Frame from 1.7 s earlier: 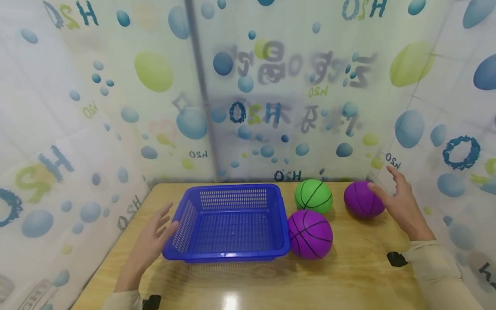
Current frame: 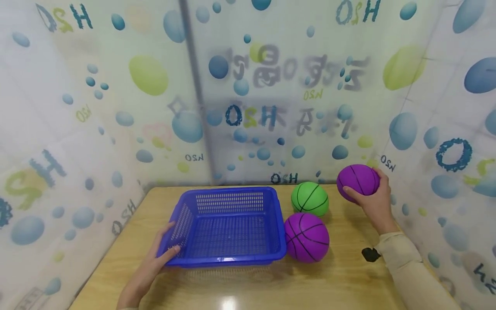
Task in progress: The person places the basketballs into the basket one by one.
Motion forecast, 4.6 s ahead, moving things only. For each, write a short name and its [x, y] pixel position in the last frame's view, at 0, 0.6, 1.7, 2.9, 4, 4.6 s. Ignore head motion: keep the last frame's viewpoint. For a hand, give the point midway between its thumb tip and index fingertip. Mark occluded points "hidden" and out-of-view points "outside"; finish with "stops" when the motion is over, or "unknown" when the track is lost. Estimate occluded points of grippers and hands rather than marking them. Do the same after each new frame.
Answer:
purple basketball: [358, 183] [323, 163] [260, 215] [252, 224] [254, 226] [252, 230]
right hand: [358, 177] [321, 159] [251, 215] [242, 224] stops

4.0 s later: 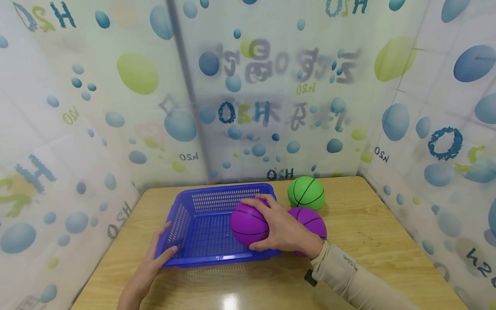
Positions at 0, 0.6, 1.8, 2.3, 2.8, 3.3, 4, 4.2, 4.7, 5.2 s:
purple basketball: [251, 223] [250, 227] [201, 218] stops
right hand: [240, 225] [243, 223] [261, 196] [288, 171] [304, 168] [309, 171] [309, 183] [308, 188] [307, 202] [304, 214]

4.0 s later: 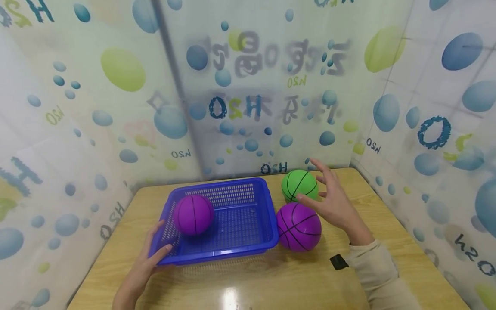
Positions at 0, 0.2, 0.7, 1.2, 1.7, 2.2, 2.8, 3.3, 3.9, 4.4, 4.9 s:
purple basketball: [298, 227] [298, 227] [298, 227] [298, 227] [298, 228] [301, 227] [302, 228] [302, 228] [301, 229] [303, 227] [310, 210]
right hand: [301, 176] [301, 181] [300, 196] [298, 207] [292, 219] [294, 221] [296, 221] [295, 222] [297, 222] [300, 219] [310, 203]

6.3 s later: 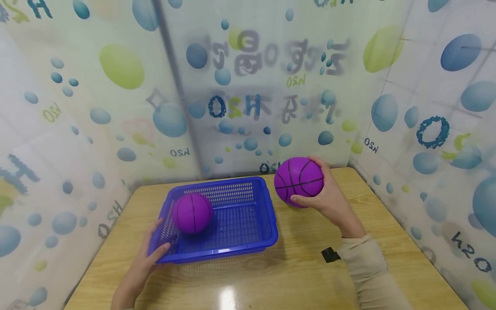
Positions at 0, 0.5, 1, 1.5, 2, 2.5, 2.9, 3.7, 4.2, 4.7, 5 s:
purple basketball: [299, 182] [283, 182] [259, 176] [242, 186] [235, 210] [235, 215] [239, 221] stops
right hand: [298, 176] [281, 179] [257, 177] [246, 188] [237, 208] [236, 214] [239, 210] [247, 202] [260, 182] [271, 172] [284, 159]

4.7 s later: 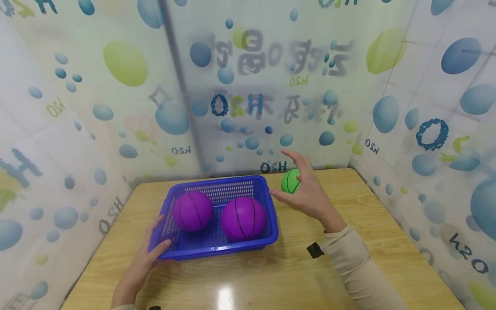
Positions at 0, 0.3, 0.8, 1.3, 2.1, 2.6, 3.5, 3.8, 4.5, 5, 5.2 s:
green basketball: [295, 184] [295, 184] [295, 184] [295, 184] [295, 184] [295, 184] [304, 185] [307, 186] [314, 188] stops
right hand: [273, 171] [286, 158] [311, 144] [321, 138] [313, 126] [305, 133] [303, 158] [303, 163] [304, 178] stops

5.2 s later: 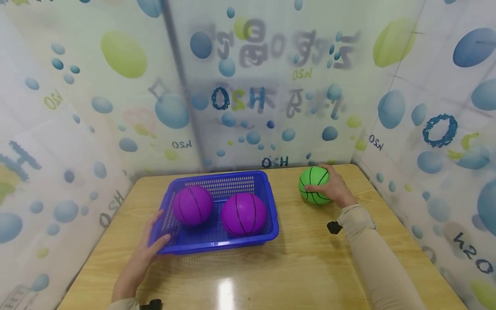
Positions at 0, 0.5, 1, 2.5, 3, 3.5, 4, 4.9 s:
green basketball: [317, 185] [317, 186] [318, 187] [313, 164] [289, 155] [272, 154] [262, 158] hidden
right hand: [309, 175] [310, 177] [310, 177] [311, 155] [287, 147] [270, 148] [259, 152] unknown

